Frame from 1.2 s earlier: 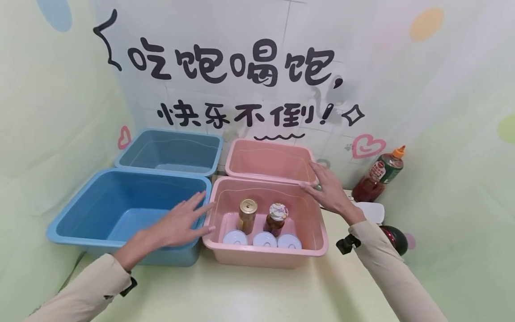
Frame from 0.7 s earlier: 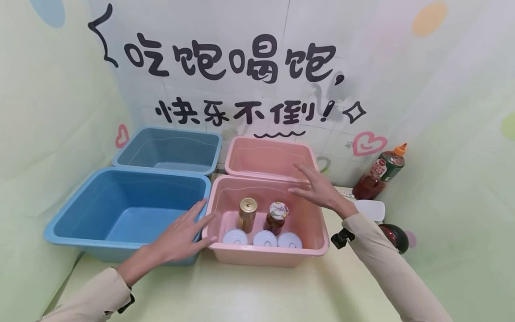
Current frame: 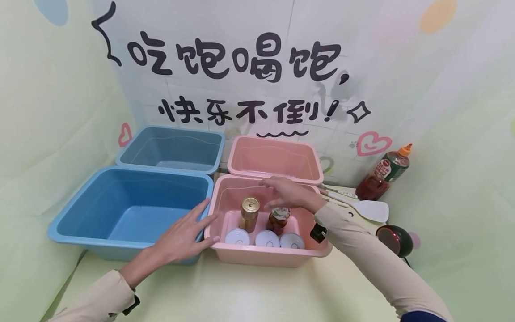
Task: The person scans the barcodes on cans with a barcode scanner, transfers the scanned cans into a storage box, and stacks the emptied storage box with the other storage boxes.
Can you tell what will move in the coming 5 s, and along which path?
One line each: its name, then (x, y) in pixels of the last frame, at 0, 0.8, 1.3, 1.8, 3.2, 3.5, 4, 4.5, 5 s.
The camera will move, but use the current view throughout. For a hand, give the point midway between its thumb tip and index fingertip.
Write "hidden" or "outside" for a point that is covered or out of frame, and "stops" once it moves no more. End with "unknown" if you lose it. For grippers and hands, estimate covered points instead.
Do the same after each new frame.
gold-lidded jar of yellow contents: (249, 214) (249, 214) (249, 215) (249, 215) (251, 208) (255, 200) (267, 192) (289, 186) (318, 191)
right hand: (262, 198) (247, 212) (244, 213) (245, 214) (252, 203) (255, 194) (267, 185) (290, 177) (320, 181)

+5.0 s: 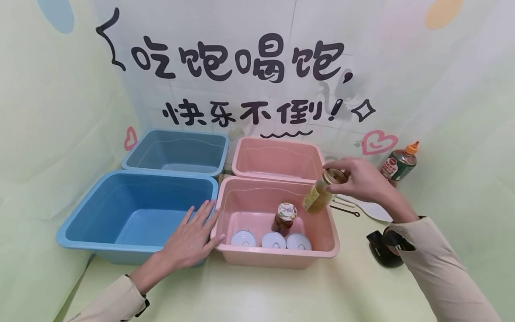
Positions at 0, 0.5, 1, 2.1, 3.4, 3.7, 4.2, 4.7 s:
gold-lidded jar of yellow contents: (323, 191) (344, 199) (364, 207) (380, 229) (364, 192) (355, 181) (331, 169) (316, 163)
right hand: (325, 181) (351, 186) (373, 192) (395, 215) (373, 177) (364, 165) (340, 153) (319, 147)

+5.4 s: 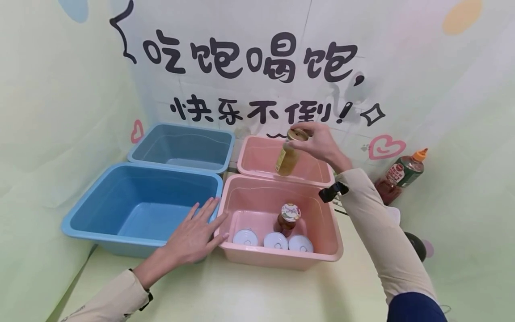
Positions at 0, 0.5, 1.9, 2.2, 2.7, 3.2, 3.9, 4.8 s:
gold-lidded jar of yellow contents: (291, 152) (265, 139) (209, 148) (203, 151) (197, 152) (193, 152) (188, 154) (183, 159)
right hand: (290, 136) (262, 123) (202, 133) (196, 140) (190, 142) (185, 142) (180, 146) (176, 156)

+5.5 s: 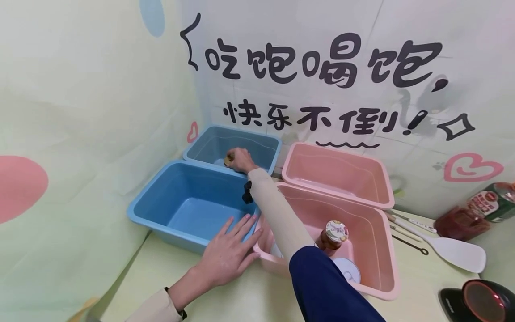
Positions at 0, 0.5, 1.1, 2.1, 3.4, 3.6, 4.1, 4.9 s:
right hand: (226, 160) (227, 161) (228, 161) (225, 159) (277, 146) (289, 160) (311, 196) (328, 232)

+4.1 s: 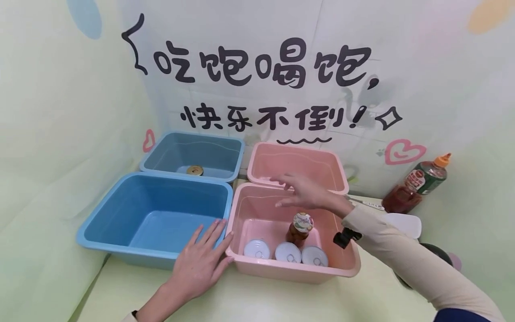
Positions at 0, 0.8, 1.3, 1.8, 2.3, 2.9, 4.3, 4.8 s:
fruit jar with patterned white lid: (299, 230) (298, 229) (298, 229) (298, 231) (298, 231) (300, 226) (369, 208) (396, 225)
right hand: (274, 193) (293, 224) (296, 226) (300, 231) (299, 231) (301, 223) (385, 204) (414, 222)

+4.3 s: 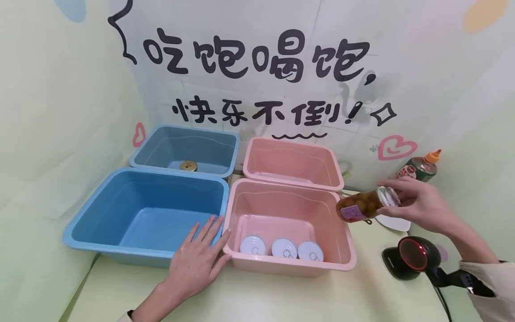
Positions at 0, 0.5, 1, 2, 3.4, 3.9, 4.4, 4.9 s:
fruit jar with patterned white lid: (366, 204) (391, 221) (397, 238) (407, 248) (389, 194) (342, 162) (304, 148) (271, 144)
right hand: (383, 201) (409, 217) (418, 235) (427, 245) (399, 182) (349, 149) (304, 135) (269, 131)

